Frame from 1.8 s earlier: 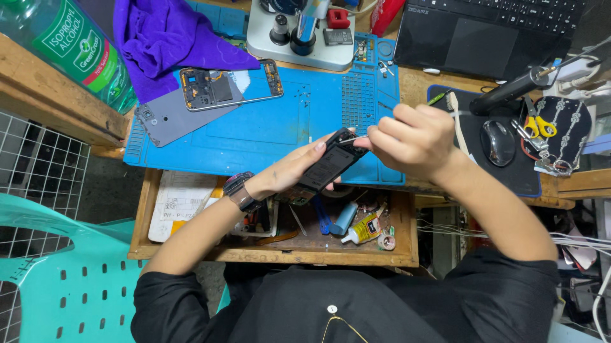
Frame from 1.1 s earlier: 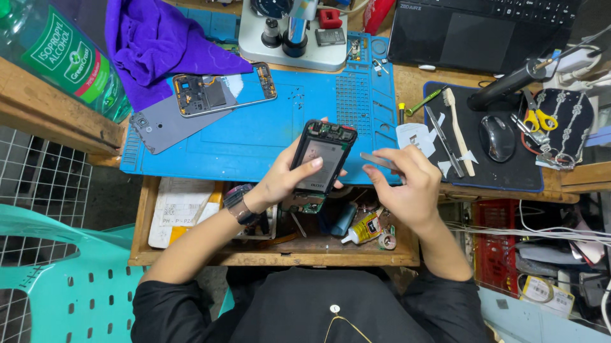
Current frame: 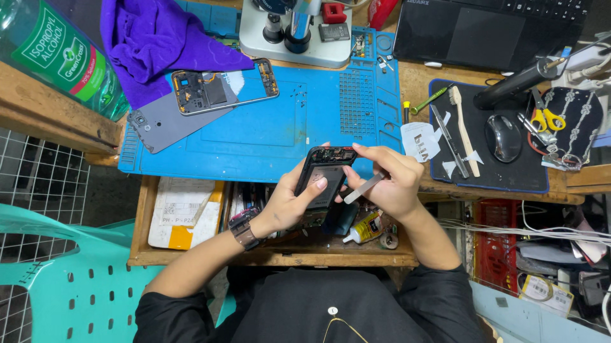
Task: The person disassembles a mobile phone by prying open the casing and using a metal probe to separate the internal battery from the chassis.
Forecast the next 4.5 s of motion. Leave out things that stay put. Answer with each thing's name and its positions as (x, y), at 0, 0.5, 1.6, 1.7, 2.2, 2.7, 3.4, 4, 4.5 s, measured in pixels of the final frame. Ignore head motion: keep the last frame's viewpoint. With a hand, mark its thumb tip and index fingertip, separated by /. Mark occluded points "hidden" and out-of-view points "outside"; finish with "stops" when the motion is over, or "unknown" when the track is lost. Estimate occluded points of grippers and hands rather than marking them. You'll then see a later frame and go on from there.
flat metal pry tool: (365, 188) (358, 171) (357, 158) (346, 167) (333, 177) (343, 173) (338, 182) (348, 172) (342, 184)
left hand: (324, 181)/(329, 146) (322, 172)/(329, 148) (320, 166)/(327, 152) (320, 166)/(327, 152) (324, 169)/(327, 147) (322, 169)/(325, 147) (326, 172)/(325, 146) stops
right hand: (346, 169)/(356, 145) (343, 157)/(348, 137) (345, 156)/(349, 146) (342, 159)/(346, 152) (338, 155)/(342, 152) (340, 157)/(347, 152) (341, 156)/(347, 154) (338, 158)/(348, 149) (344, 158)/(350, 153)

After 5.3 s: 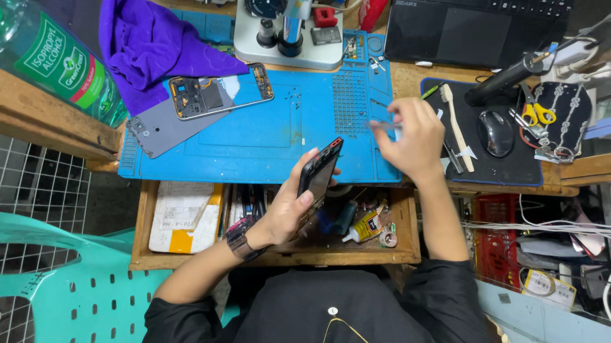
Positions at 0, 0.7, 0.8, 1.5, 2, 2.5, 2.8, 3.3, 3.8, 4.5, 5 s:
opened black phone with exposed battery: (318, 181) (330, 193) (331, 193) (329, 195) (323, 186) (328, 191) (330, 192) (324, 188) (318, 180) (325, 189) (322, 187)
flat metal pry tool: (384, 125) (370, 130) stops
left hand: (314, 195)/(317, 148) (341, 228)/(339, 178) (340, 227)/(344, 180) (341, 221)/(342, 179) (339, 221)/(336, 169) (340, 225)/(332, 161) (341, 223)/(330, 159) (337, 213)/(336, 154) (335, 212)/(330, 147) (338, 219)/(338, 154) (334, 216)/(330, 155)
right hand: (370, 126)/(388, 117) (342, 163)/(341, 183) (340, 164)/(342, 185) (339, 166)/(343, 183) (349, 152)/(339, 175) (339, 160)/(333, 175) (339, 160)/(339, 175) (337, 160)/(335, 172) (335, 155)/(336, 165) (339, 161)/(328, 172) (336, 160)/(338, 183)

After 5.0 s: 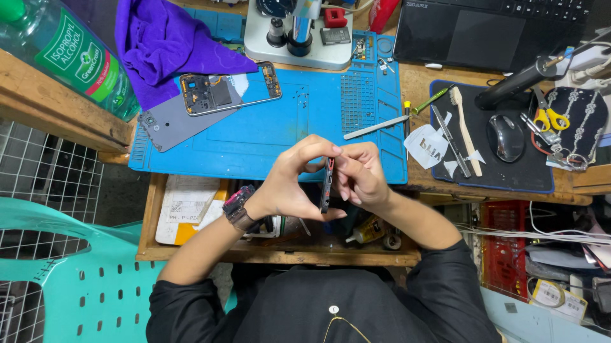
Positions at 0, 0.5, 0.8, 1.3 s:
opened black phone with exposed battery: (327, 184) (317, 176) (319, 187) (311, 176)
left hand: (338, 212)/(336, 152) (327, 214)/(324, 120) (319, 219)/(336, 128) (300, 124)/(339, 142)
right hand: (342, 158)/(343, 181) (383, 142)/(379, 164) (382, 136)/(388, 153) (382, 130)/(397, 148)

